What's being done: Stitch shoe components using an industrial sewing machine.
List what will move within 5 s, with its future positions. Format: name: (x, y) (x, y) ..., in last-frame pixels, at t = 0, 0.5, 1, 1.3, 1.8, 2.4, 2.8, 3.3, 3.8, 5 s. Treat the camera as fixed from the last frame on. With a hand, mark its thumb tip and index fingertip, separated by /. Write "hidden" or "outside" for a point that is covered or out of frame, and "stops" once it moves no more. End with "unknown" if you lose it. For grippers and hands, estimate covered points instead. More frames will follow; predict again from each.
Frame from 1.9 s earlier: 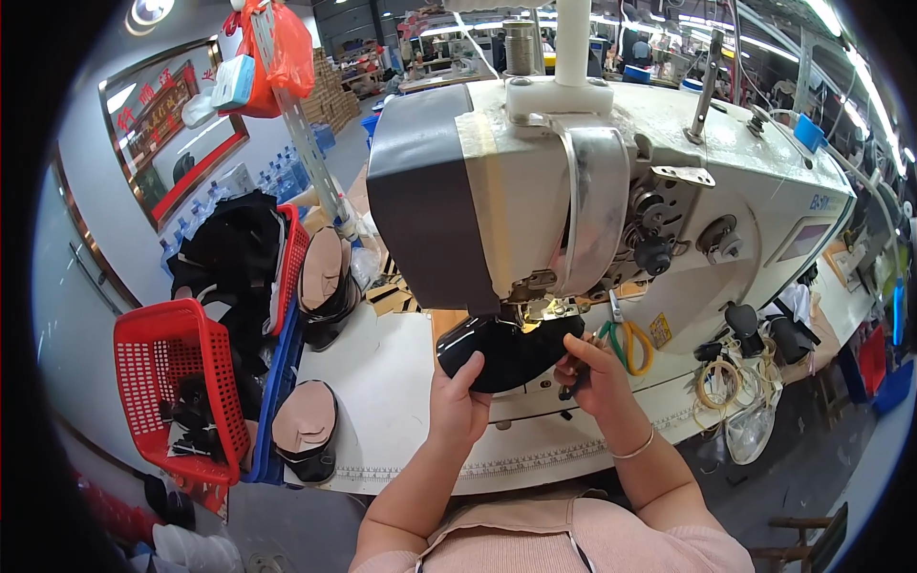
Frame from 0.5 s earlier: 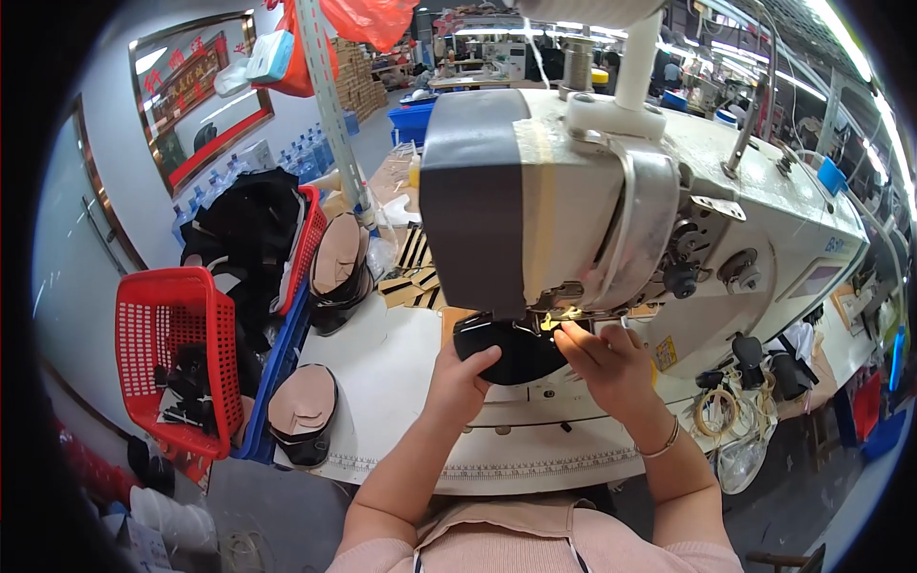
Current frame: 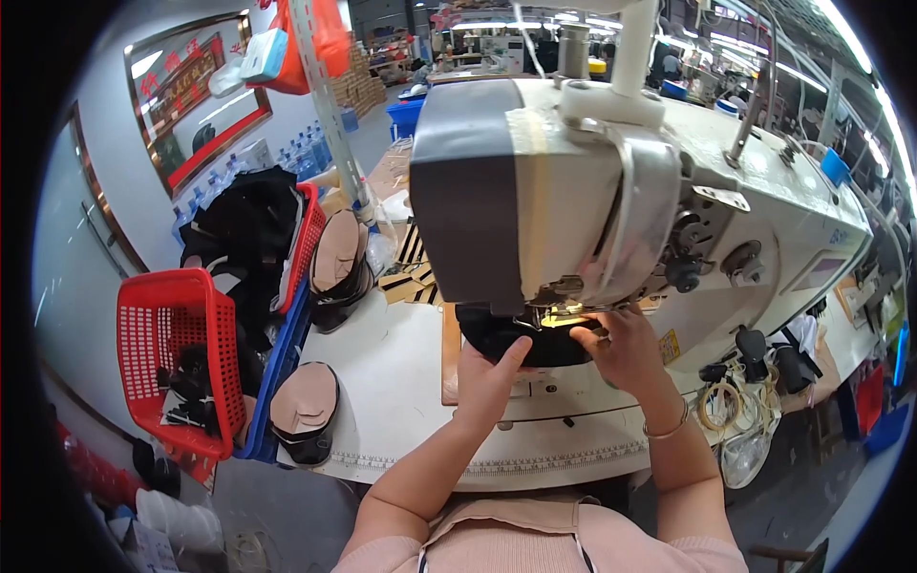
black patent shoe upper with beige lining: (524, 340) (542, 350) (545, 359) (536, 359) (526, 353) (524, 350) (522, 349) (525, 349) (519, 345) (536, 375)
small dark thread snips: hidden (593, 361) (609, 346) (585, 377) (568, 371) (566, 376) (573, 379) (574, 379) (567, 369) hidden
left hand: (527, 343)/(512, 323) (514, 319)/(511, 302) (531, 339)/(517, 313) (527, 331)/(516, 307) (526, 338)/(514, 315) (525, 348)/(513, 321) (528, 362)/(517, 337) (527, 367)/(515, 337) (521, 345)/(512, 324) (523, 367)/(520, 356)
right hand: (578, 337)/(590, 325) (570, 357)/(589, 353) (590, 332)/(606, 319) (556, 372)/(568, 370) (539, 367)/(552, 368) (544, 374)/(559, 378) (545, 374)/(551, 374) (547, 375)/(549, 381) (539, 364)/(542, 368) (576, 381)/(582, 353)

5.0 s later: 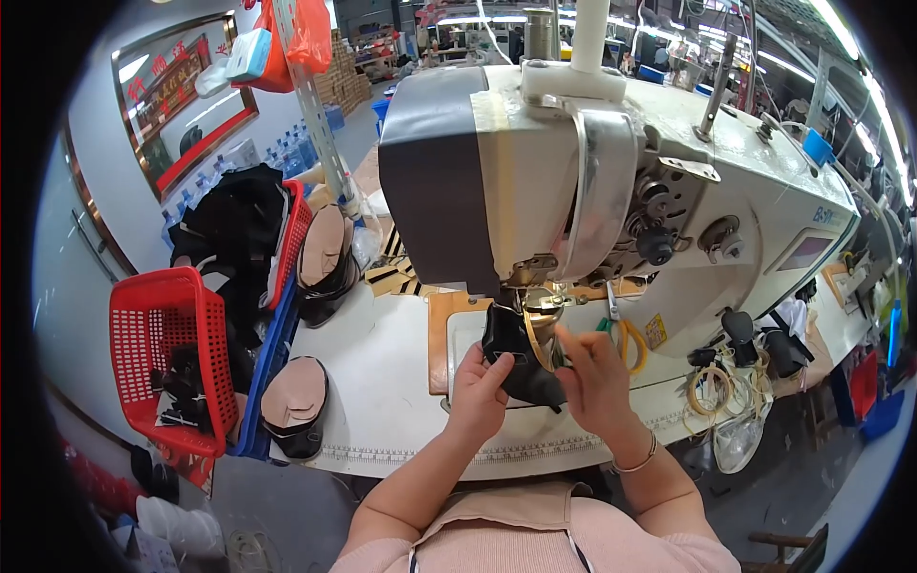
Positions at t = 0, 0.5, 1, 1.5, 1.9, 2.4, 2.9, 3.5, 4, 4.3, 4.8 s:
black patent shoe upper with beige lining: (520, 361) (517, 358) (510, 349) (516, 354) (512, 357) (513, 359) (520, 353) (453, 293) (411, 254) (336, 211) (312, 220)
small dark thread snips: hidden hidden (559, 369) (595, 332) (560, 350) (568, 372) (573, 389) (602, 315) (595, 408) (572, 419) (570, 423)
left hand: (507, 353)/(504, 342) (506, 352)/(502, 340) (517, 347)/(503, 337) (512, 328)/(499, 314) (510, 321)/(499, 305) (505, 312)/(499, 292) (475, 296)/(471, 292) (486, 265)/(486, 263) (391, 261)/(412, 272) (315, 227)/(318, 231) (293, 231)/(285, 230)
right hand: (561, 366)/(565, 337) (545, 358)/(545, 345) (534, 368)/(538, 361) (580, 310)/(575, 310) (542, 338)/(542, 319) (537, 336)/(538, 317) (576, 353)/(578, 345) (618, 278)/(603, 287) (598, 400)/(593, 395) (579, 427)/(574, 413) (574, 431)/(566, 418)

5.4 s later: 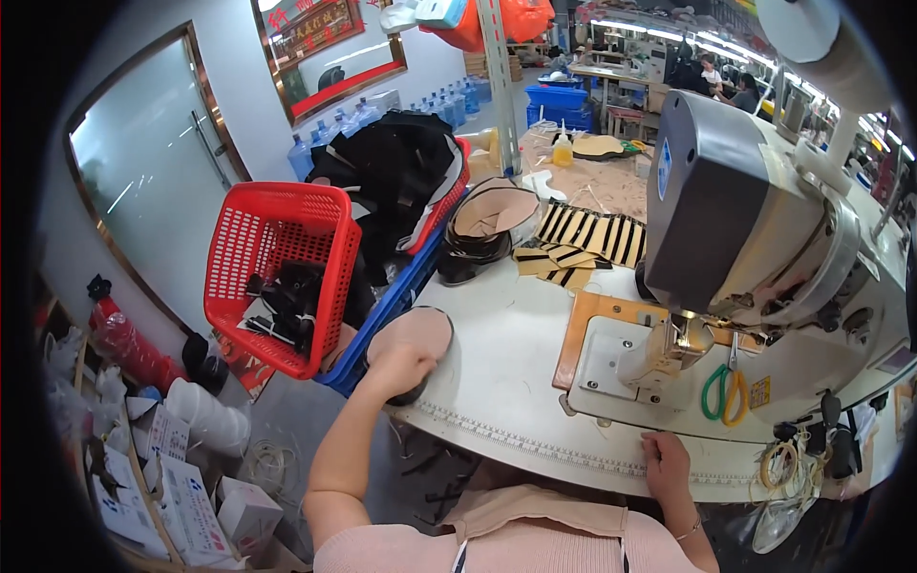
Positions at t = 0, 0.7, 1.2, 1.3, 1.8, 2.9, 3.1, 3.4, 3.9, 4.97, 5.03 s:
black patent shoe upper with beige lining: (411, 341) (459, 353) (418, 260) (473, 281) (601, 447) (646, 369) (646, 378) (659, 387) stops
small dark thread snips: (655, 448) (629, 467) (650, 445) (654, 440) (675, 413) (714, 343) (707, 347) (693, 355) (698, 364) (688, 363) (687, 362)
left hand: (435, 363)/(428, 356) (496, 372)/(481, 369) (417, 294)/(420, 277) (458, 309)/(458, 287) (609, 408)/(623, 400) (659, 346)/(661, 343) (657, 330)/(657, 325) (656, 346)/(650, 342) stops
right hand: (650, 452)/(648, 439) (627, 469)/(625, 460) (625, 462)/(622, 456) (633, 447)/(630, 439) (658, 416)/(658, 402) (706, 338)/(713, 329) (698, 320)/(700, 316) (684, 340)/(690, 333) (697, 351)/(704, 333) (693, 363)/(689, 330) (691, 363)/(687, 330)

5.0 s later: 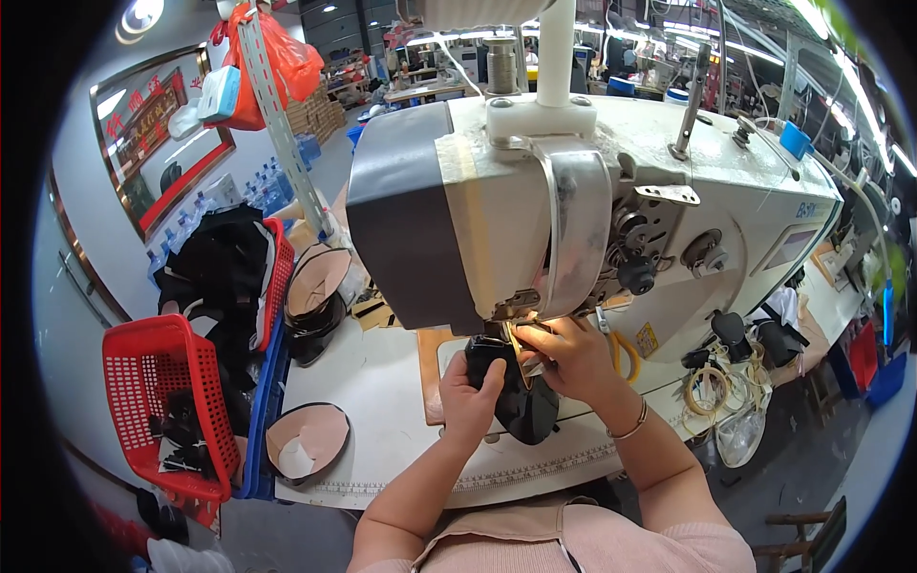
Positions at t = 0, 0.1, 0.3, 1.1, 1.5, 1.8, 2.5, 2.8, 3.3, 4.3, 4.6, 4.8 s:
black patent shoe upper with beige lining: (519, 391) (518, 390) (519, 392) (522, 396) (528, 398) (526, 394) (526, 382) (526, 379) (513, 383) (499, 370) (520, 376) (525, 373)
small dark thread snips: (537, 358) (537, 357) (538, 360) (580, 372) (580, 369) (582, 360) (583, 336) (605, 341) (545, 376) (562, 382) (551, 389) (574, 367)
left hand: (501, 360)/(493, 355) (502, 360)/(493, 356) (502, 358)/(494, 354) (506, 392)/(509, 377) (512, 391)/(512, 381) (517, 392)/(515, 383) (505, 350)/(502, 344) (511, 358)/(498, 346) (500, 351)/(493, 333) (504, 364)/(478, 339) (492, 372)/(503, 351) (492, 365)/(504, 351)
right hand: (545, 354)/(521, 329) (543, 355)/(520, 329) (542, 351)/(521, 329) (552, 365)/(558, 352) (552, 378)/(558, 375) (553, 374)/(558, 369) (546, 345)/(552, 344) (561, 348)/(562, 338) (531, 359)/(526, 337) (549, 369)/(542, 340) (567, 366)/(546, 332) (563, 367)/(581, 311)

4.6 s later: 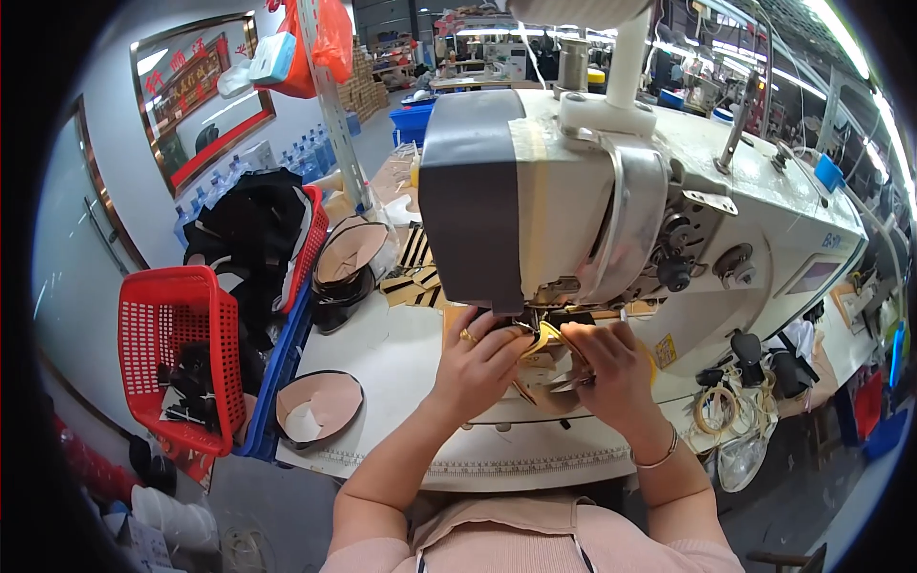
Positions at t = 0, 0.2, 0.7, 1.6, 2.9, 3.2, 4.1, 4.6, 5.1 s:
black patent shoe upper with beige lining: (543, 367) (548, 364) (554, 363) (554, 353) (503, 351) (510, 347) (523, 359) (522, 356) (515, 349)
small dark thread snips: (572, 382) (597, 364) (604, 364) hidden (550, 391) (566, 401) (604, 341) (631, 350) (585, 364)
left hand: (515, 359)/(530, 340) (517, 352)/(531, 340) (515, 350)/(526, 341) (517, 350)/(520, 340) (484, 335)/(479, 310) (487, 340)/(476, 315) (509, 374)/(507, 345) (514, 374)/(504, 352) (501, 356)/(497, 336)
right hand: (589, 363)/(575, 326) (585, 364)/(610, 311) (590, 359)/(605, 342) (590, 330)/(603, 317) (538, 368)/(544, 343) (545, 385)/(560, 355) (596, 333)/(592, 319) (591, 344)/(587, 315) (587, 346)/(571, 326)

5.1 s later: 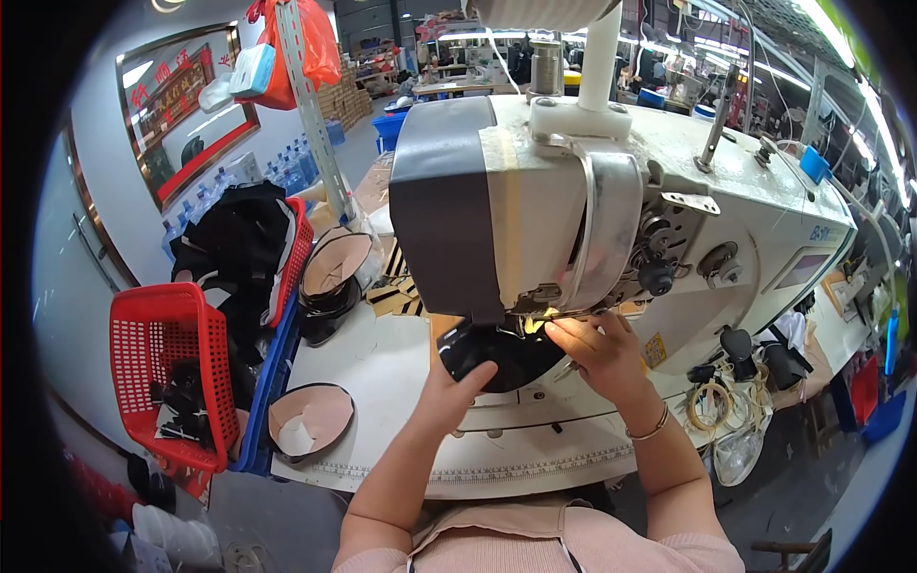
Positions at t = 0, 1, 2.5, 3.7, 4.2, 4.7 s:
black patent shoe upper with beige lining: (502, 355) (527, 360) (511, 360) (510, 363) (507, 358) (514, 371)
small dark thread snips: (573, 368) (581, 375) (560, 380) (565, 397) (559, 381) (560, 382)
left hand: (488, 363)/(483, 343) (509, 343)/(494, 322) (516, 362)/(501, 342) (518, 383)/(503, 355) (508, 350)/(499, 332) (511, 339)/(503, 334)
right hand: (574, 349)/(557, 331) (556, 370)/(573, 367) (533, 379)/(544, 382) (536, 395)/(541, 389) (532, 375)/(534, 371) (530, 382)/(532, 383)

